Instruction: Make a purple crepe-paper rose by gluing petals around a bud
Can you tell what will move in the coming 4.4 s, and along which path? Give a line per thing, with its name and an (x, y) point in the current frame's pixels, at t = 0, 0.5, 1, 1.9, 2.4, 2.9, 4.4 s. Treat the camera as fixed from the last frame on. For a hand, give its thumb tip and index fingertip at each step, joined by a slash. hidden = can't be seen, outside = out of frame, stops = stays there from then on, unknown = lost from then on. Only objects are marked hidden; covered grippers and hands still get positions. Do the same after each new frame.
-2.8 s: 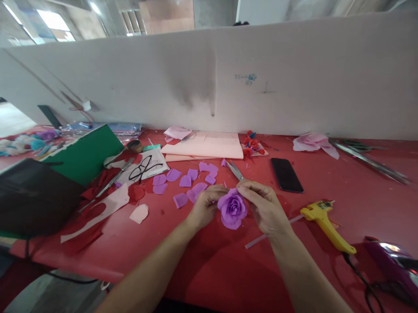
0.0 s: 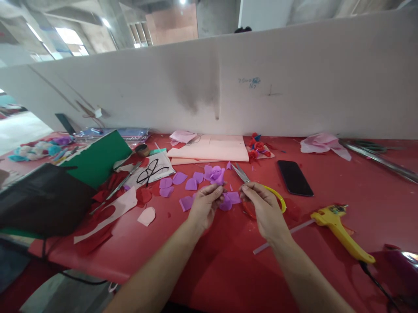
purple crepe-paper rose: (217, 176) (224, 192) (222, 193) (139, 166) (161, 167) (138, 166) (175, 171)
left hand: (225, 189)/(224, 188) (230, 195)/(227, 195) (226, 191)/(226, 195) (155, 168)/(151, 170) (172, 178)/(168, 177) (156, 173)/(152, 173) (182, 183)/(178, 181)
right hand: (243, 187)/(242, 192) (235, 194)/(235, 195) (234, 193)/(234, 194) (232, 197)/(231, 198) (304, 215)/(309, 212) unknown

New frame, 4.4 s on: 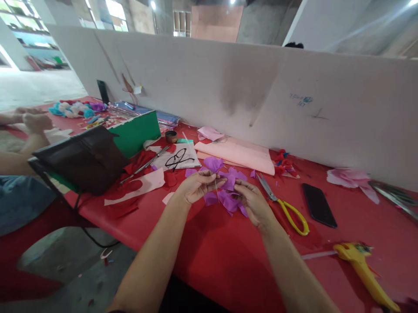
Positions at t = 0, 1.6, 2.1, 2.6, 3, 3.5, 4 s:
purple crepe-paper rose: (214, 165) (247, 220) (242, 219) (244, 219) stops
yellow hot glue gun: (361, 265) (363, 264) (402, 280) (324, 281) (293, 274) (290, 274) (303, 289)
purple crepe-paper petal: (230, 183) (252, 240) stops
left hand: (217, 178)/(215, 176) (246, 236)/(250, 233) (241, 235)/(244, 233) (247, 237)/(238, 232) (248, 237)/(240, 234) (247, 236)/(242, 232) (247, 236)/(243, 233)
right hand: (232, 185)/(231, 184) (355, 270)/(371, 267) (385, 283)/(394, 277) (308, 287)/outside (284, 280)/outside (281, 282)/outside (293, 296)/outside

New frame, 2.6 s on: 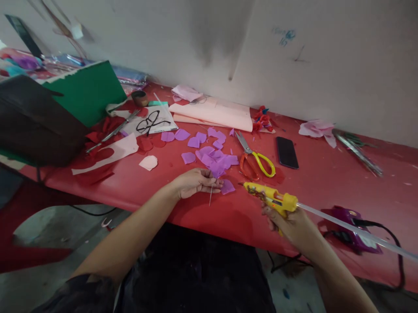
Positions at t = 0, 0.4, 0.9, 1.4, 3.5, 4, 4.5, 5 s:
purple crepe-paper rose: (217, 169) (219, 168) (219, 169) (220, 169) (219, 168) (216, 169) (214, 172) (201, 164)
yellow hot glue gun: (274, 200) (254, 200) (252, 202) (261, 210) hidden (311, 186) (305, 196) (305, 196)
purple crepe-paper petal: (227, 187) (227, 187) (227, 187) (227, 187) (227, 187) (227, 187) (227, 187) (225, 164)
left hand: (220, 182)/(212, 180) (220, 182)/(214, 181) (220, 181)/(216, 180) (220, 181)/(217, 180) (220, 181)/(214, 181) (219, 181)/(216, 180) (216, 184)/(214, 183) (203, 175)/(202, 173)
right hand: (264, 207)/(269, 224) (248, 206)/(261, 228) (245, 209)/(259, 230) (253, 216)/(266, 235) unknown

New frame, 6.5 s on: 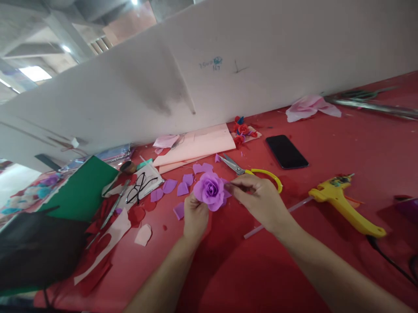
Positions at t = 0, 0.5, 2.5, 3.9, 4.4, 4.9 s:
purple crepe-paper petal: (225, 188) (231, 183) (225, 183) (219, 189) (220, 194) (219, 197)
right hand: (228, 185)/(225, 191) (230, 180)/(230, 190) (229, 180)/(227, 186) (220, 194)/(219, 189) (220, 197)/(219, 194) (222, 201)/(211, 194)

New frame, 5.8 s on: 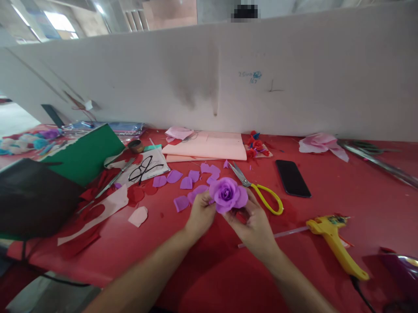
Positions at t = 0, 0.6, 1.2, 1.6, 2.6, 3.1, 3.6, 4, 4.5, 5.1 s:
purple crepe-paper rose: (227, 195) (222, 184) (222, 185) (226, 187) (224, 187) (232, 200) (220, 189) (210, 176) (205, 174) (215, 180)
yellow hot glue gun: (334, 240) (334, 240) (334, 240) (334, 240) (334, 240) (334, 240) (327, 232) (329, 230) (371, 226) (259, 231)
purple crepe-paper petal: (241, 197) (230, 185) hidden hidden hidden hidden hidden hidden hidden hidden
left hand: (232, 201)/(232, 204) (228, 197)/(227, 198) (229, 198)/(226, 199) (233, 203)/(231, 202) (230, 205)/(225, 209) (227, 200)/(231, 200) (219, 191)/(219, 188) (215, 186)/(217, 187) (214, 187)/(210, 192) (220, 199)/(214, 203)
right hand: (225, 208)/(223, 198) (232, 199)/(233, 194) (234, 196)/(236, 191) (237, 196)/(239, 197) (238, 202)/(240, 198) (237, 200)/(239, 196) (325, 236)/(330, 223) (327, 241)/(337, 234) (344, 227)/(340, 223) (245, 237)/(234, 233)

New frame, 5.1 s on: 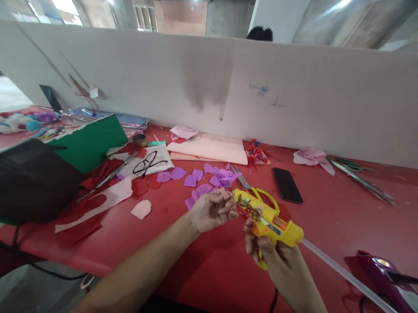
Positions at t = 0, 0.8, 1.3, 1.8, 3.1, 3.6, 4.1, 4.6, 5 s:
yellow hot glue gun: (269, 223) (263, 220) (265, 221) (267, 225) (273, 220) (280, 227) (271, 219) (284, 224) (282, 223)
right hand: (257, 229)/(242, 227) (252, 225)/(242, 231) (253, 226)/(244, 231) (254, 231)/(246, 236) (260, 225)/(247, 227) (265, 230)/(252, 229) (257, 225)/(248, 225) (267, 229)/(255, 227) (267, 228)/(256, 226)

